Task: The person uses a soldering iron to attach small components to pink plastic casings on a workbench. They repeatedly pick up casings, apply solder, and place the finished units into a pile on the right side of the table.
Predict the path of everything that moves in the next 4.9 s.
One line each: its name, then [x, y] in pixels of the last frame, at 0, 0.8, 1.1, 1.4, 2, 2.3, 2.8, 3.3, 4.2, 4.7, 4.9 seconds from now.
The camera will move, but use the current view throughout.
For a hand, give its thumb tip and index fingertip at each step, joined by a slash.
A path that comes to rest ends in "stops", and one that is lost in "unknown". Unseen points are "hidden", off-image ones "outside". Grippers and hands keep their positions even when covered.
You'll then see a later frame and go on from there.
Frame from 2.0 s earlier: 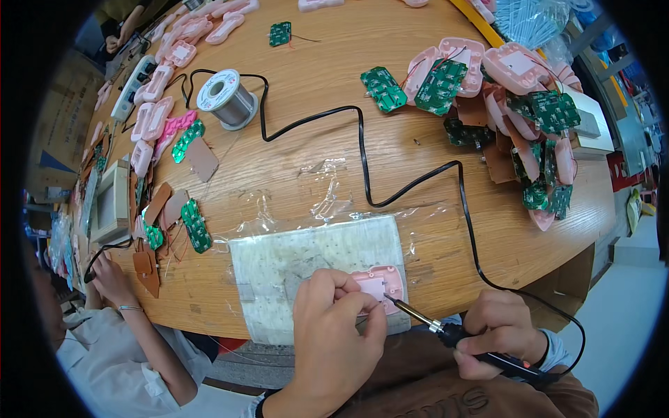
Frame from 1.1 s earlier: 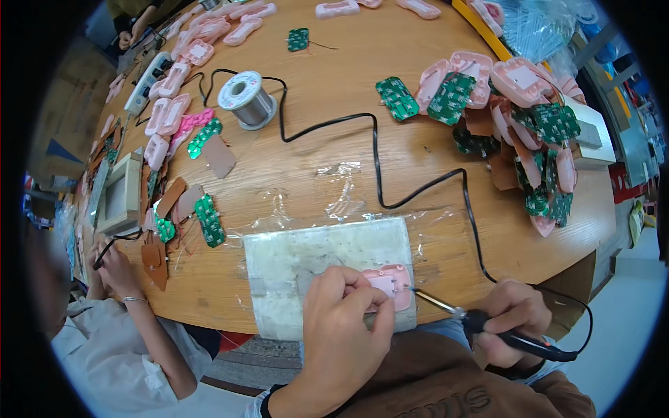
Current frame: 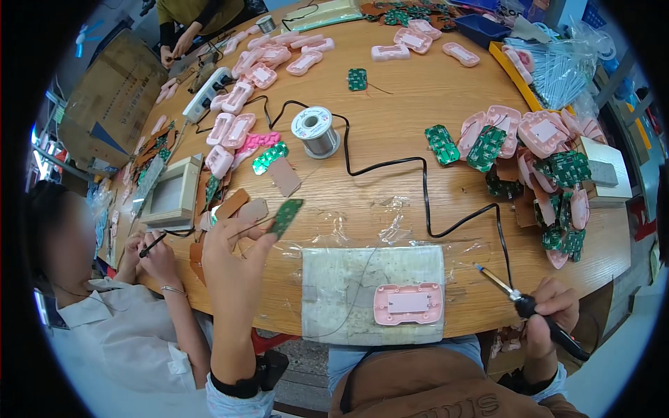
soldering iron: [530, 310] [502, 285] [510, 285] [522, 314] [485, 343] [483, 343] [491, 339] [486, 335] [494, 330] [503, 334] [516, 330]
green circuit board with wires: [284, 218] [443, 327] [440, 330] [402, 354] [386, 338] [387, 338] [385, 336] [392, 333] hidden hidden hidden
left hand: [271, 240]/[256, 241] [443, 317]/[436, 303] [431, 315]/[431, 307] [410, 326]/[406, 323] [412, 322]/[409, 320] [413, 323]/[409, 321] [412, 322]/[409, 320] [412, 313]/[410, 315] [414, 314]/[409, 316] [414, 312]/[408, 313] [414, 325]/[410, 299]
right hand: [534, 323]/[543, 306] [458, 327]/[486, 305] [471, 327]/[492, 306] [505, 344]/[536, 314] [475, 357]/[491, 344] [474, 357]/[489, 346] [481, 354]/[499, 342] [476, 348]/[492, 337] [485, 344]/[502, 333] [492, 346]/[515, 334] [507, 346]/[533, 330]

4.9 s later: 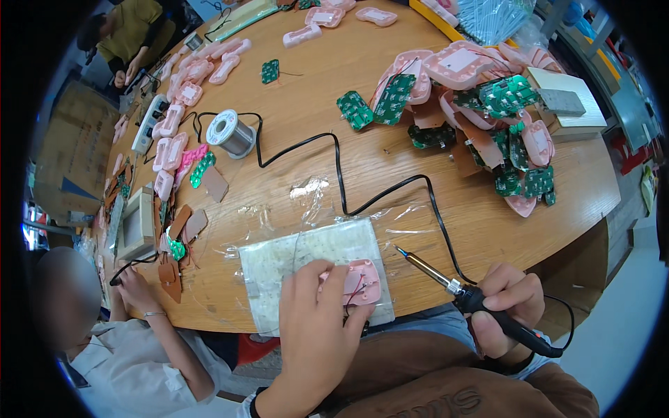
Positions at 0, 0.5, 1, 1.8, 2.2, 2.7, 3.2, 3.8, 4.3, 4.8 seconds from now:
soldering iron: [473, 302] [602, 262] [602, 238] [583, 186] [602, 188] [585, 214] [507, 258] [453, 292] [423, 296] [418, 302]
pink plastic casing: [350, 284] [424, 114] [501, 63] [454, 60] stops
pink plastic casing: [224, 69] [224, 69] [224, 69] [229, 77] [253, 87] [340, 267] [335, 276] stops
green circuit board with wires: hidden [432, 194] [530, 111] [499, 93] stops
thin solder wire strand: [295, 253] hidden hidden hidden hidden hidden hidden [350, 284] stops
left hand: [360, 307]/[346, 281] [453, 152]/[404, 100] [516, 73]/[478, 37] [233, 95]/[221, 89] [233, 133]/[236, 80] [341, 296]/[311, 253] [319, 252]/[307, 220] [346, 294]/[339, 286] stops
right hand: [467, 321]/[494, 300] [615, 287]/[612, 269] [614, 257]/[607, 252] [593, 195]/[595, 198] [613, 203]/[612, 197] [600, 228]/[599, 215] [511, 276]/[530, 254] [447, 313]/[464, 289] [418, 314]/[424, 299] [417, 319]/[421, 308]

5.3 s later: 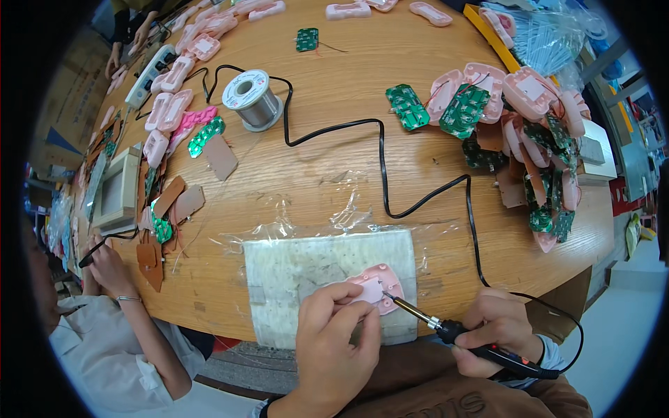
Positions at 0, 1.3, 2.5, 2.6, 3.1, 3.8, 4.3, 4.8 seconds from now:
soldering iron: [457, 334] [504, 304] [522, 239] [522, 237] [523, 252] [518, 261] [496, 281] [499, 284]
green circuit board with wires: hidden hidden [351, 308] [356, 311] [391, 360] [404, 379] [362, 359] [331, 341]
thin solder wire strand: [376, 303] [295, 266] stops
left hand: [369, 313]/[366, 308] [229, 188]/[224, 179] [342, 319]/[338, 294] [348, 324]/[342, 299] [377, 351]/[360, 354] [371, 381]/[371, 388] [391, 375]/[406, 334] [364, 321]/[360, 318]
right hand: [450, 350]/[463, 342] [499, 320]/[516, 308] [446, 333]/[498, 267] [447, 328]/[498, 266] [470, 307]/[513, 268] [475, 321]/[504, 277] [447, 344]/[474, 315] [459, 343]/[480, 297]

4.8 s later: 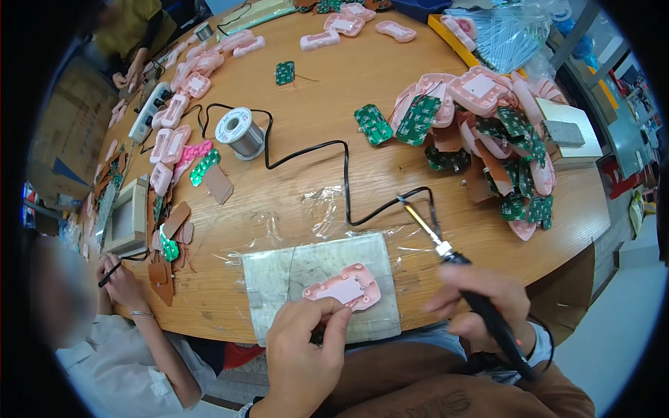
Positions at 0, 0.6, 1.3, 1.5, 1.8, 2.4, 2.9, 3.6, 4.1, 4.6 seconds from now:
soldering iron: [460, 270] [455, 317] [449, 310] [440, 315] [445, 311] [447, 309] [431, 307] [453, 304] [511, 293] [590, 264]
pink plastic casing: [342, 293] [342, 293] [342, 293] [342, 293] [342, 293] [342, 293] [342, 293] [342, 293] [350, 291] [512, 101]
green circuit board with wires: [318, 334] [341, 320] [343, 319] [342, 318] [342, 319] [341, 314] [345, 311] [342, 309] [335, 311] [471, 121]
left hand: [347, 316]/[342, 313] [355, 304]/[349, 301] [354, 303]/[350, 300] [355, 304]/[350, 301] [355, 303]/[350, 302] [356, 305]/[350, 302] [352, 302]/[349, 301] [352, 299]/[347, 302] [353, 312]/[340, 283] [518, 143]/[486, 89]
right hand: [429, 329]/[442, 283] [451, 336]/[465, 313] [447, 328]/[456, 314] [441, 331]/[448, 318] [443, 327]/[453, 315] [446, 325]/[457, 311] [431, 323]/[440, 310] [450, 321]/[463, 306] [497, 318]/[529, 294] [596, 280]/[596, 270]

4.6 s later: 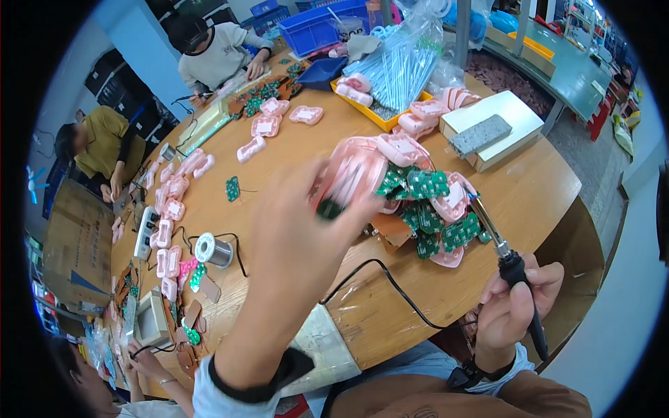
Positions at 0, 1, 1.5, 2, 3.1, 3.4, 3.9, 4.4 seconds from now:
soldering iron: [513, 272] [507, 226] [506, 208] [478, 259] [400, 304] [397, 334] [377, 356] [374, 358]
pink plastic casing: [348, 180] [375, 134] stops
pink plastic casing: [251, 148] [251, 148] [260, 154] [278, 288] [315, 349] stops
green circuit board with wires: [331, 208] [364, 176] stops
thin solder wire strand: [264, 335] [264, 335] hidden hidden [276, 297] [322, 349] [328, 346] [329, 346]
left hand: [369, 210]/[330, 179] [205, 194]/[197, 192] [264, 158]/[256, 151] [259, 277]/[289, 283] [276, 301]/[269, 292] [316, 355]/[310, 351] [330, 358]/[321, 354] [331, 357]/[322, 353]
right hand: [521, 288]/[530, 271] [519, 241]/[522, 233] [515, 219]/[520, 212] [485, 278]/[497, 256] [402, 320]/[419, 298] [399, 350]/[406, 328] [382, 368]/[377, 357] [378, 370]/[375, 363]

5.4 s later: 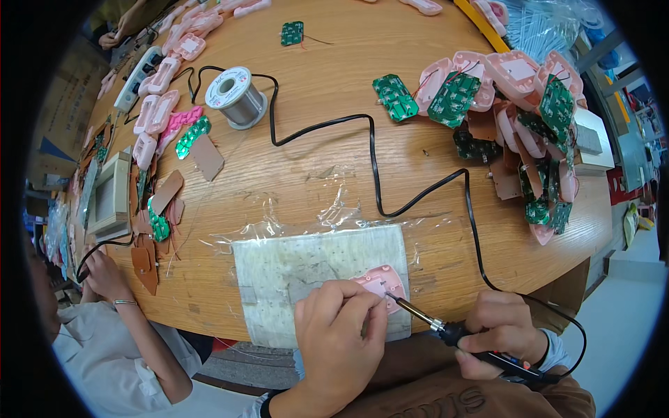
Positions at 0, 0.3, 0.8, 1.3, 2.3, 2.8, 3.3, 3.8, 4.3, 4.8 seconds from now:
soldering iron: [458, 335] [456, 338] [494, 307] [492, 306] [484, 245] [470, 275] [495, 325] [459, 334] [459, 334] [468, 333]
green circuit board with brown back: [166, 192] [166, 192] [166, 192] [186, 189] [354, 340] [377, 360] [359, 332] [355, 330] stops
thin solder wire strand: [383, 297] [347, 284] [294, 268] stops
left hand: [376, 307]/[373, 304] [338, 294]/[332, 289] [210, 215]/[202, 211] [164, 188]/[160, 183] [363, 349]/[338, 302] [398, 332]/[389, 320] [379, 310]/[373, 308] [376, 311]/[370, 311] stops
right hand: [454, 351]/[464, 346] [456, 352]/[465, 349] [488, 327]/[507, 309] [486, 327]/[507, 309] [437, 303]/[478, 264] [413, 324]/[449, 305] [480, 344]/[508, 321] [452, 348]/[467, 341] [454, 347]/[467, 342] [461, 348]/[473, 341]

